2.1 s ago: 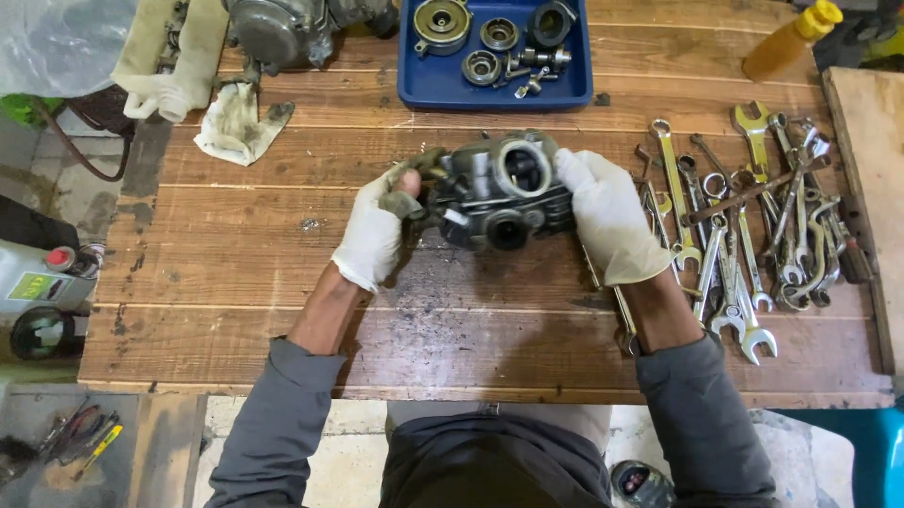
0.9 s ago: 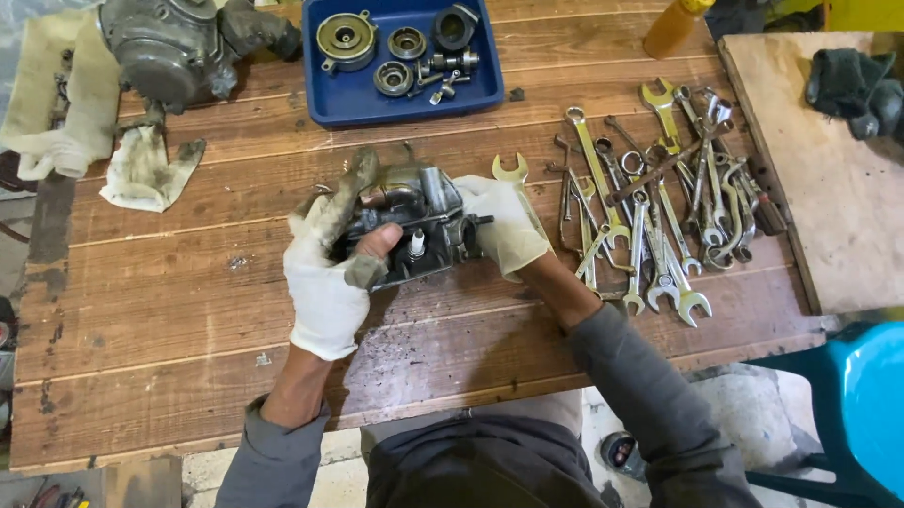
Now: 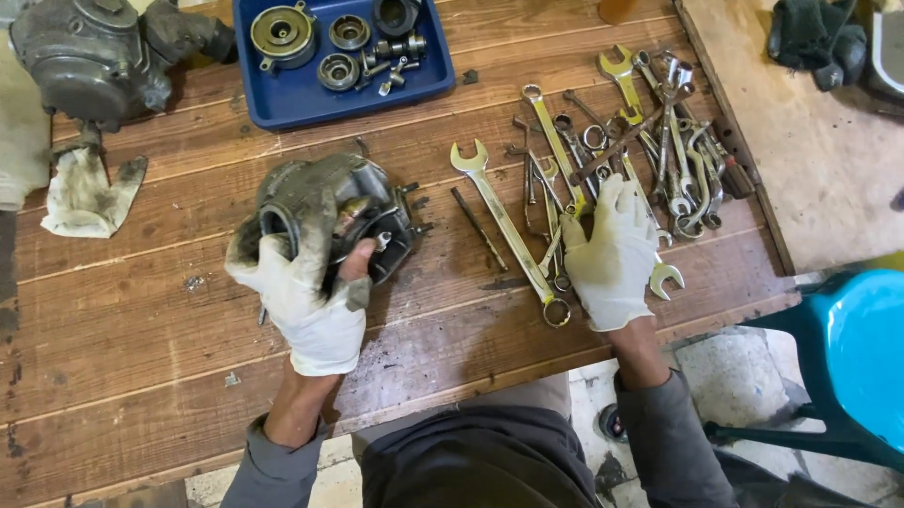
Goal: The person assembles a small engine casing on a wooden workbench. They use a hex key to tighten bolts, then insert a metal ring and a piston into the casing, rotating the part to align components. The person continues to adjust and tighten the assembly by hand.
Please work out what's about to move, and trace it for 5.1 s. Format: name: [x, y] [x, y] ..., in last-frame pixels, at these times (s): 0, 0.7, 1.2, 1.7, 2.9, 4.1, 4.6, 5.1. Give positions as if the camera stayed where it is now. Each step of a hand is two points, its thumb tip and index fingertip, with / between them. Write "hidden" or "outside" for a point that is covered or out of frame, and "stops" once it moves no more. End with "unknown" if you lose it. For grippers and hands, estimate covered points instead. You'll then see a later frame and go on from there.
grey metal engine cylinder head: [339, 219] [330, 224] [330, 232] [333, 229] [302, 220] [305, 222] [306, 220] [312, 218]
rusty tubular socket wrench: hidden hidden [797, 73] [431, 226] [357, 228] [348, 236] [356, 225] [413, 216]
left hand: [365, 239]/[323, 210] [334, 251]/[305, 221] [360, 249]/[316, 220] [376, 243]/[338, 206] [316, 248]/[287, 210] [323, 254]/[289, 207] [321, 243]/[284, 204] [302, 259]/[277, 212]
right hand: [567, 216]/[616, 176] [716, 122]/[734, 140] [781, 93]/[789, 80] [464, 246]/[402, 202] [343, 263]/[339, 204] [366, 232]/[346, 221] [358, 230]/[334, 174] [440, 192]/[420, 192]

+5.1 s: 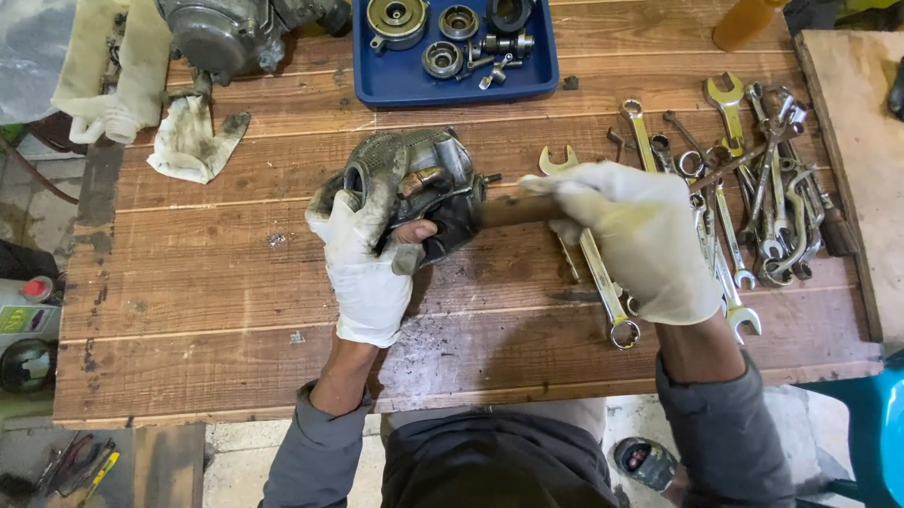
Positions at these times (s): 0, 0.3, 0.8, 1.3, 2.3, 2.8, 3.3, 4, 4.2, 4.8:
grey metal engine cylinder head: [412, 195] [416, 197] [418, 197] [418, 193] [416, 183] [433, 134] [441, 154] [473, 214] [477, 216] [495, 228]
rusty tubular socket wrench: [525, 209] [560, 224] [617, 183] [662, 194] stops
spark plug: hidden [527, 235] [531, 239] [527, 237] [517, 67] stops
left hand: [392, 232]/[388, 183] [424, 225]/[391, 190] [421, 224]/[390, 188] [394, 227]/[383, 183] [395, 205]/[384, 156] [394, 166]/[348, 90] [370, 163]/[363, 147] [471, 223]/[407, 170] [472, 248]/[418, 173] [495, 269]/[451, 188]
right hand: [556, 190]/[533, 187] [561, 235]/[555, 214] [637, 146]/[631, 131] [527, 242]/[533, 224] [468, 238]/[453, 105] [465, 196]/[465, 73] [475, 186]/[463, 118] [486, 165]/[494, 161] [509, 167]/[519, 124] [523, 227]/[527, 218]

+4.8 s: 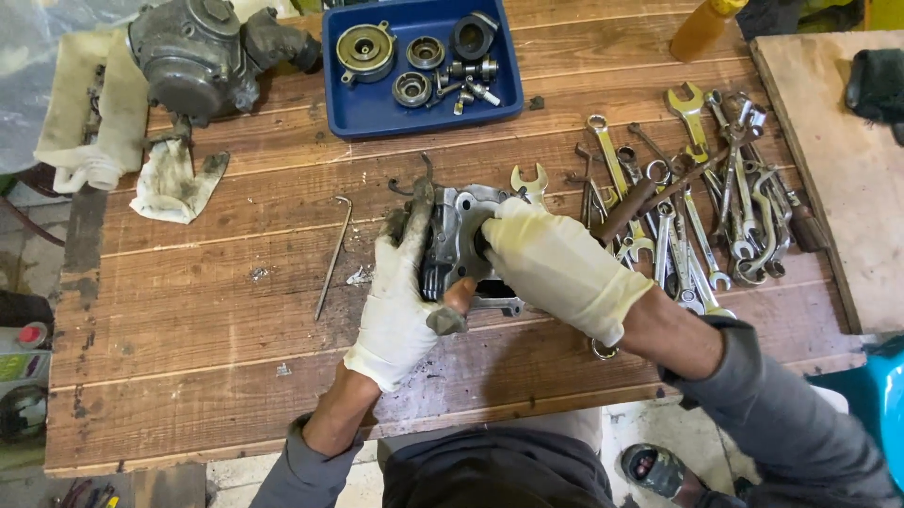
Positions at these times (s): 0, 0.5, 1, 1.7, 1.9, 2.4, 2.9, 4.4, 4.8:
grey metal engine cylinder head: [466, 248] [473, 246] [468, 247] [462, 242] [463, 245] [463, 246] [461, 243] [455, 240] [429, 257]
dark engine valve: [483, 243] [529, 191] [442, 92] [408, 112] stops
shiny engine valve: hidden hidden hidden hidden [472, 231] [481, 235] [478, 234] [444, 76] [414, 87]
left hand: [469, 289]/[420, 212] [458, 279]/[415, 200] [456, 279]/[414, 201] [468, 287]/[412, 214] [470, 287]/[415, 218] [482, 288]/[425, 216] [470, 289]/[415, 221] [443, 277]/[394, 206] [417, 293]/[369, 217]
right hand: [494, 246]/[498, 236] [531, 189]/[509, 184] [455, 56]/[454, 57] [462, 248]/[467, 228] [461, 247]/[469, 232] [466, 248]/[476, 243] [468, 244]/[478, 239] [461, 85]/[497, 36] [485, 252]/[476, 188]

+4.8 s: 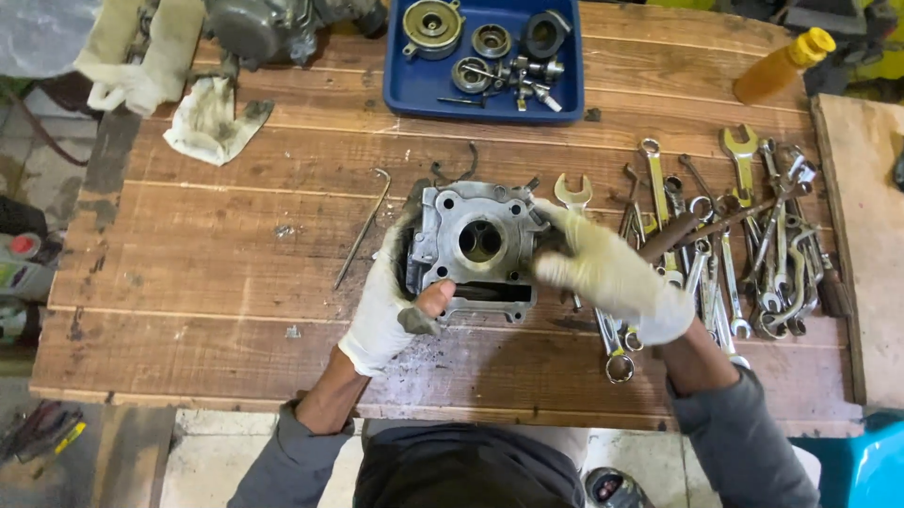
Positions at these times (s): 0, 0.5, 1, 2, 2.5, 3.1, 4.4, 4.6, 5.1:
grey metal engine cylinder head: [473, 250] [488, 301] [489, 296] [507, 280] [491, 268] [471, 265] [486, 230] stops
left hand: [457, 283]/[419, 197] [465, 354]/[430, 251] [476, 357]/[429, 239] [500, 324]/[470, 246] [487, 304]/[459, 234] [442, 258]/[456, 224] [451, 200]/[466, 218] [457, 194]/[465, 215] [453, 173]/[472, 198]
right hand: [532, 256]/[530, 190] [497, 350]/[526, 235] [504, 333]/[532, 244] [538, 308]/[543, 275] [543, 291]/[554, 254] [529, 301]/[541, 256] [548, 212]/[544, 223] [552, 217]/[551, 212] [520, 264]/[573, 156]

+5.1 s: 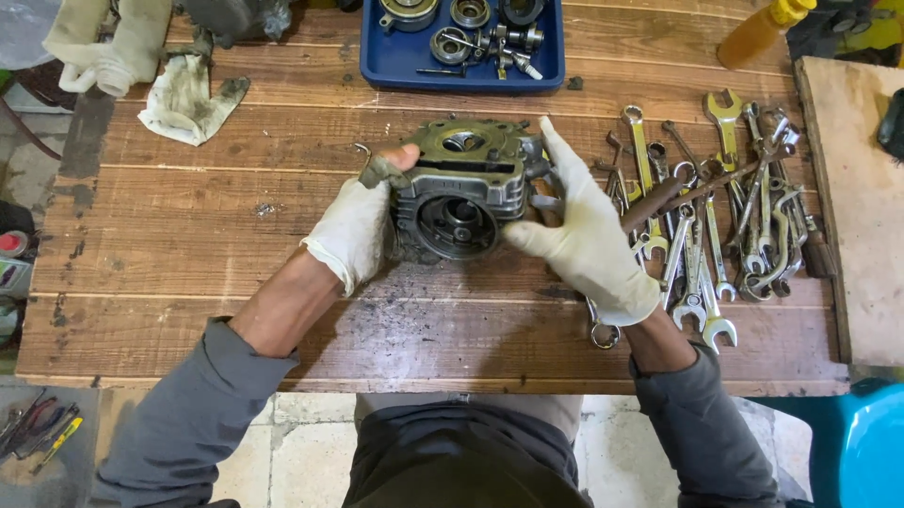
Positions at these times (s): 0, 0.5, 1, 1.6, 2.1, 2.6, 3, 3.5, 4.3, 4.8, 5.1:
grey metal engine cylinder head: [460, 188] [476, 165] [463, 172] [447, 169] [459, 171] [451, 173] [452, 167] [485, 162] [486, 159] [477, 174] [458, 210]
left hand: [424, 134]/[448, 163] [404, 123]/[428, 144] [452, 273]/[442, 208] [427, 236]/[439, 214] [427, 274]/[435, 213] [395, 212]/[384, 153] [406, 183]/[397, 136] [456, 146]/[442, 102] [482, 160]/[451, 92] [484, 170]/[447, 112] [464, 206]/[437, 145]
right hand: [495, 225]/[547, 117] [505, 175]/[542, 89] [492, 196]/[539, 100] [467, 207]/[516, 96] [483, 203]/[534, 100] [471, 221]/[514, 98] [482, 196]/[512, 85] [520, 168]/[546, 88] [527, 161]/[554, 98] [507, 201]/[541, 130] [482, 247]/[511, 181]

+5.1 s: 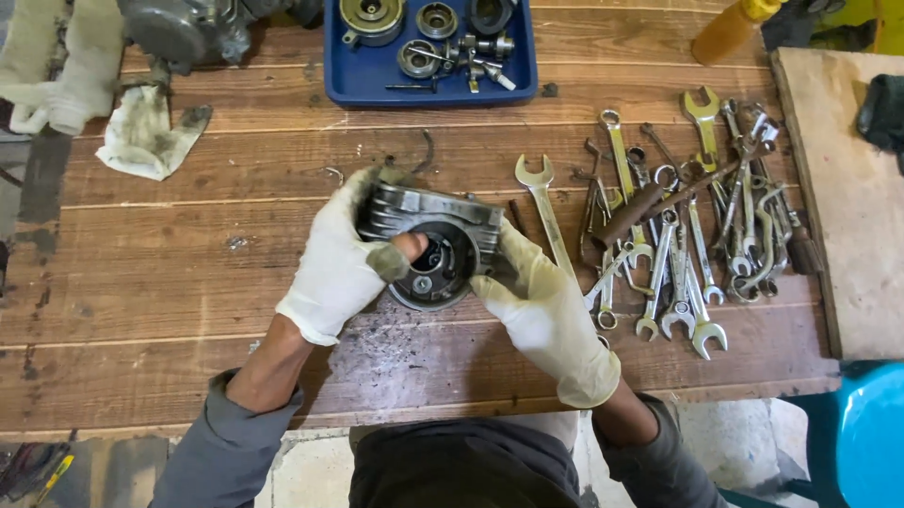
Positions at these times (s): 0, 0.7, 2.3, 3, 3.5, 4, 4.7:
grey metal engine cylinder head: [431, 240] [445, 248] [452, 240] [450, 239] [451, 233] stops
small silver combination wrench: [607, 274] [607, 274] [607, 274] [607, 274] [607, 274] [608, 271] [627, 252]
left hand: [437, 236]/[405, 174] [444, 213]/[424, 168] [441, 230]/[421, 179] [438, 227]/[421, 171] [437, 236]/[415, 173] [438, 234]/[419, 173] [443, 233]/[423, 176]
right hand: [459, 278]/[485, 205] [480, 290]/[504, 230] [679, 390]/[675, 367] [726, 403]/[710, 384] [647, 296]/[630, 259] [632, 259]/[634, 241] [632, 277]/[631, 259]

